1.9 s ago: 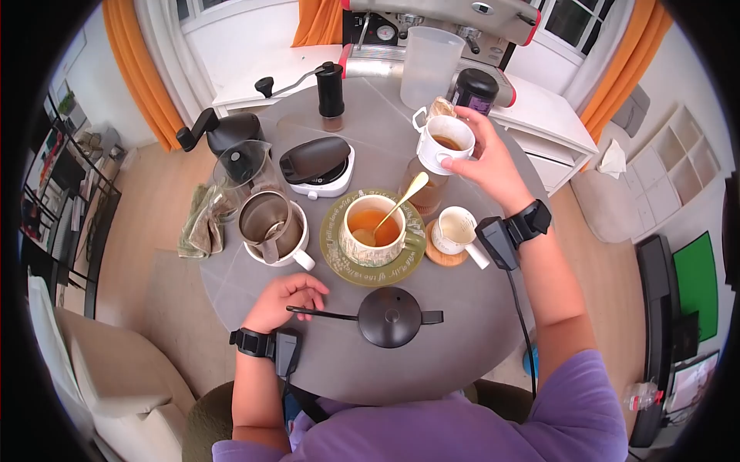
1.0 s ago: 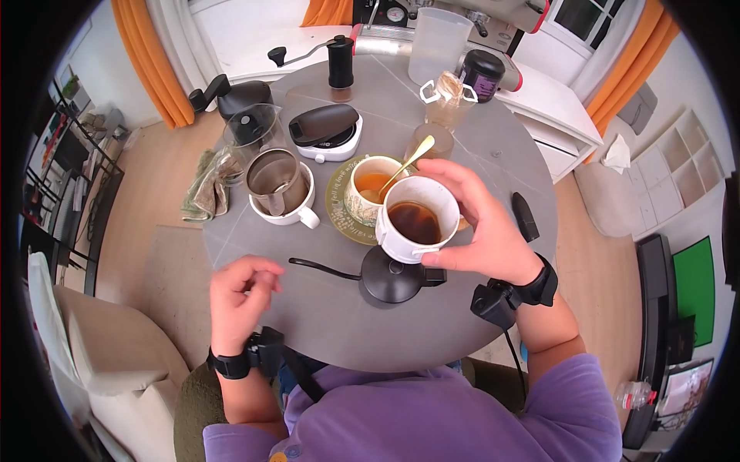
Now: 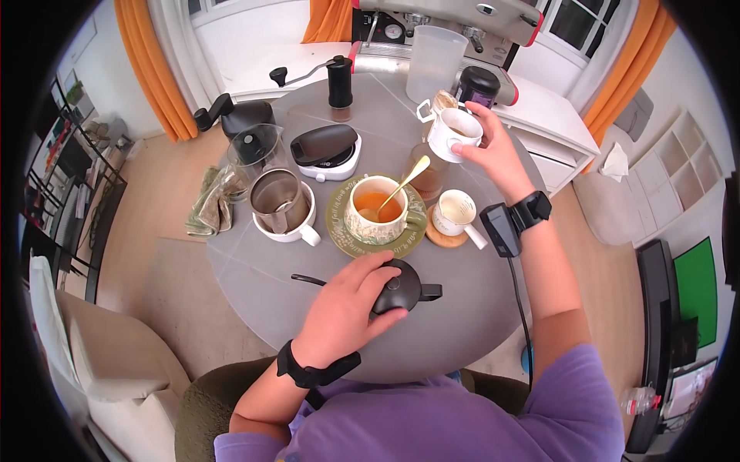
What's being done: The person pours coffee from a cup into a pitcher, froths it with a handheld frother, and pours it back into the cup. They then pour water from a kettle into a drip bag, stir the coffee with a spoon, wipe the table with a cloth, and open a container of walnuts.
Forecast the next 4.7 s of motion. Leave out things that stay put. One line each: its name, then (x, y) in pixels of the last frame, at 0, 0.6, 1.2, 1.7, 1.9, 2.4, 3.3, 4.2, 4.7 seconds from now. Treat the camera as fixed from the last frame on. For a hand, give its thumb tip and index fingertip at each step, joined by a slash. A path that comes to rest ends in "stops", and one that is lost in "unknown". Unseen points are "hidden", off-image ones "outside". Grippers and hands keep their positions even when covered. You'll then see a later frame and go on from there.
white plastic coffee filter cup: (454, 134) (434, 146) (433, 147) (433, 147) (433, 147) (433, 147) (433, 147) (438, 143) (412, 179)
black gooseneck kettle: (394, 289) (394, 290) (385, 289) (386, 289) (386, 287) (387, 288) (395, 300) (421, 305) (421, 305)
round black kettle lid: (397, 286) (396, 287) (387, 287) (385, 287) (388, 286) (386, 287) (478, 205) hidden hidden
left hand: (399, 311)/(396, 273) (401, 321)/(381, 246) (403, 319)/(362, 241) (401, 320)/(371, 244) (399, 318)/(377, 251) (399, 322)/(378, 255) (393, 336)/(401, 268) (388, 322)/(405, 261) (379, 260)/(336, 174)
right hand: (454, 147)/(467, 105) (434, 160)/(442, 121) (386, 296)/(390, 281) (385, 294)/(394, 282) (386, 290)/(396, 269) (380, 284)/(398, 277) (476, 195)/(488, 203) (433, 153)/(443, 109) (419, 207)/(409, 122)

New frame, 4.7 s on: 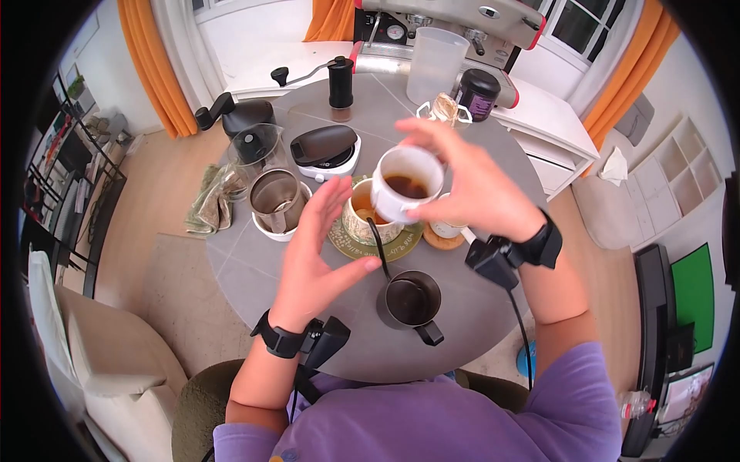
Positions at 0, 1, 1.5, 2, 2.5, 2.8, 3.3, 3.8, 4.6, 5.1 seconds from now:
white plastic coffee filter cup: (407, 184) (393, 256) (402, 257) (402, 260) (410, 273) (417, 275) (419, 271) (412, 274) hidden hidden
ribbed clear drinking glass: (425, 180) (427, 171) (425, 171) (486, 163) (512, 286) (478, 290) (472, 290) (483, 284) (458, 283) (453, 286)
left hand: (375, 261)/(334, 177) (402, 299)/(377, 215) (411, 297)/(388, 219) (412, 300)/(392, 221) (417, 312)/(393, 231) (421, 312)/(401, 232) (423, 310)/(401, 229) (420, 313)/(394, 229) unknown
right hand: (414, 211)/(407, 127) (435, 187)/(433, 143) (429, 187)/(424, 145) (490, 182)/(495, 134) (515, 313)/(523, 253) (478, 315)/(490, 261) (462, 317)/(484, 261) (473, 314)/(487, 250) (470, 295)/(451, 247) (477, 289)/(442, 248)

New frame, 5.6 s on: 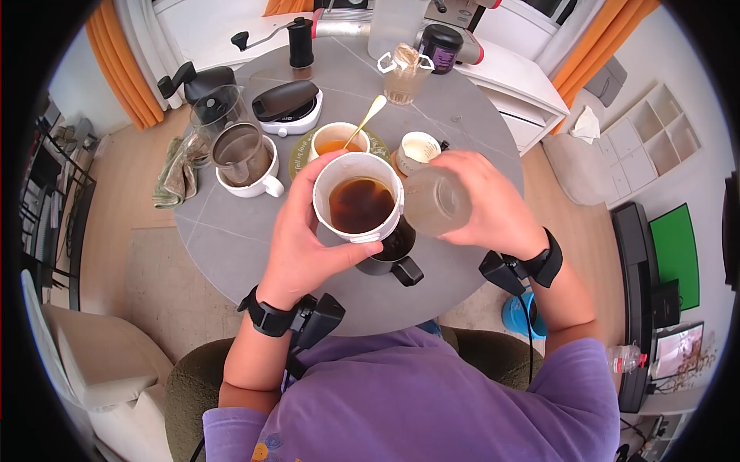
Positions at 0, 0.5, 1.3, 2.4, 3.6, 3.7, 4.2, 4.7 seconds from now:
white plastic coffee filter cup: (358, 198) (385, 204) (397, 214) (414, 202) (383, 227) (382, 228) (404, 219) (411, 212)
ribbed clear drinking glass: (436, 201) (445, 218) hidden hidden hidden hidden hidden hidden
left hand: (381, 247)/(341, 154) (400, 250)/(371, 163) (403, 255)/(386, 168) (405, 328)/(429, 292) unknown
right hand: (446, 227)/(438, 162) (432, 246)/(452, 191) (405, 263)/(402, 163) (419, 239)/(411, 162) (411, 227)/(366, 213) (404, 229)/(365, 218) (421, 247)/(389, 189) (414, 252)/(404, 168)

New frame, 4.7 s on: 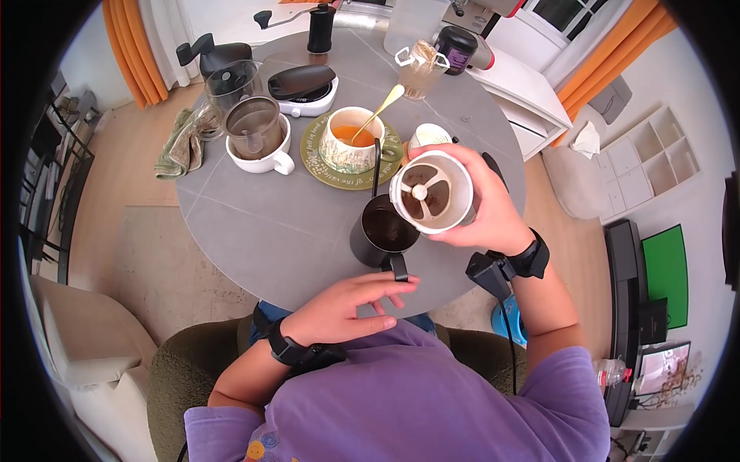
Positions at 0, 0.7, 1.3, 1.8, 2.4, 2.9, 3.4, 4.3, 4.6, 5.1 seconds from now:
white plastic coffee filter cup: (431, 193) (397, 213) (462, 166) (470, 187) (485, 185) (465, 57) (423, 77) (427, 84) stops
ribbed clear drinking glass: hidden hidden (438, 214) (438, 214) (449, 211) (445, 92) (409, 114) stops
left hand: (390, 321)/(416, 288) (390, 322)/(414, 287) (388, 322)/(416, 288) (387, 322)/(416, 290) (383, 325)/(412, 290) (371, 323)/(398, 294) (359, 317)/(383, 286) (328, 172)/(332, 150) (341, 184)/(353, 164) (354, 176)/(366, 158)
right hand: (430, 233)/(428, 150) (417, 216)/(382, 205) (463, 201)/(469, 131) (459, 220)/(480, 157) (457, 229)/(481, 171) (449, 89)/(461, 54) (416, 108)/(416, 77) (417, 150)/(412, 140) (402, 157)/(399, 148) (399, 157)/(382, 145)

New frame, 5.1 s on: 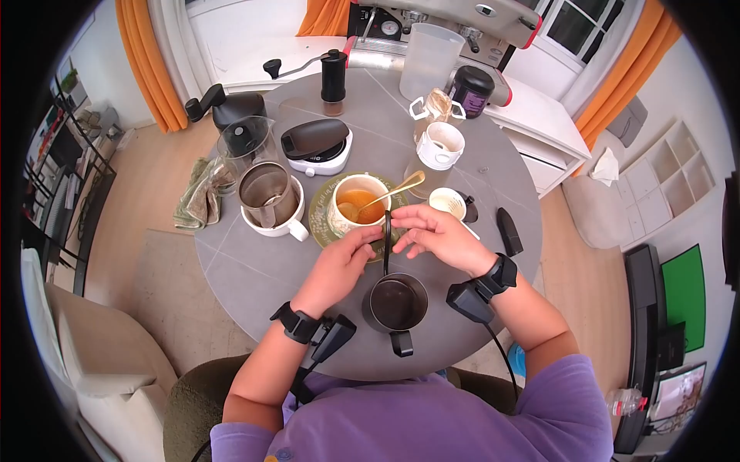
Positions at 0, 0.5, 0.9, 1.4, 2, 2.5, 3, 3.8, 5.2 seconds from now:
black gooseneck kettle: (395, 303) (395, 303) (395, 303) (415, 298) (431, 290) (435, 292) (429, 279) stops
floral mug with green handle: (360, 206) (360, 204) (360, 203) (358, 203) (354, 203) (355, 204) (355, 204) (356, 202) (380, 215)
long gold spoon: (387, 194) (387, 189) (388, 189) (386, 196) (382, 200) (381, 201) (381, 198) (379, 192) (430, 205)
left hand: (366, 249)/(379, 228) (380, 248)/(389, 222) (385, 250)/(395, 217) (366, 253)/(380, 220) (359, 247)/(355, 237) (371, 252)/(355, 235) (377, 246)/(374, 242) (334, 213)/(347, 230) (340, 233)/(333, 246)
right hand: (411, 230)/(395, 215) (413, 238)/(416, 236) (417, 355)/(397, 353) (446, 325)/(440, 338) (462, 320)/(451, 331) (460, 325)/(450, 335) (451, 314)/(442, 322) (486, 266)/(477, 265) (503, 241)/(497, 221)

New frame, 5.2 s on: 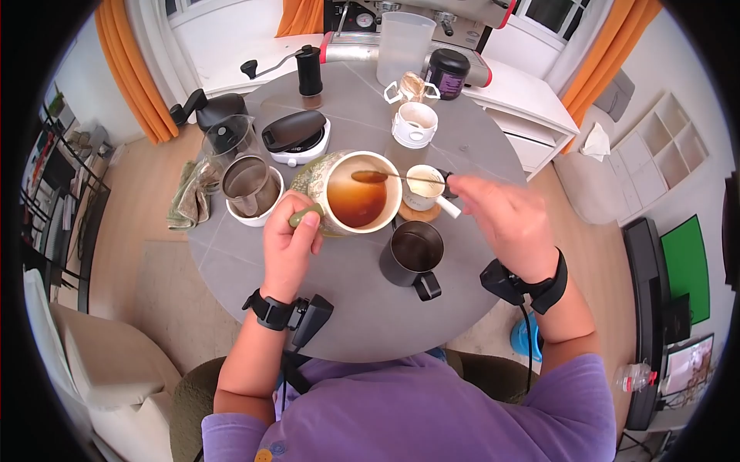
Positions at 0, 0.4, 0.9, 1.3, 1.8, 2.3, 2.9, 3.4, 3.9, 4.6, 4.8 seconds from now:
floral mug with green handle: (355, 193) (376, 184) (386, 187) (395, 191) (415, 198) (436, 202) (422, 201) (366, 189) (331, 183) (339, 187) (340, 187)
long gold spoon: (399, 177) (410, 168) (421, 193) (446, 185) (471, 205) (487, 220) (471, 221) (398, 192) (355, 178) (366, 180) (366, 179)
left hand: (313, 210)/(309, 224) (332, 194)/(327, 211) (343, 196)/(332, 210) (359, 204)/(339, 208) (389, 231)/(371, 223) (399, 248)/(392, 244) (398, 242)/(380, 236) (315, 196)/(321, 211) (294, 192)/(299, 205) (308, 190)/(310, 204) (310, 191)/(316, 205)
right hand: (473, 203)/(462, 182) (475, 204)/(463, 181) (491, 214)/(483, 195) (504, 206)/(504, 192) (508, 223)/(510, 211) (513, 238)/(512, 224) (506, 242)/(504, 227) (453, 197)/(443, 171) (483, 218)/(472, 198) (500, 232)/(491, 221) (501, 235)/(492, 224)

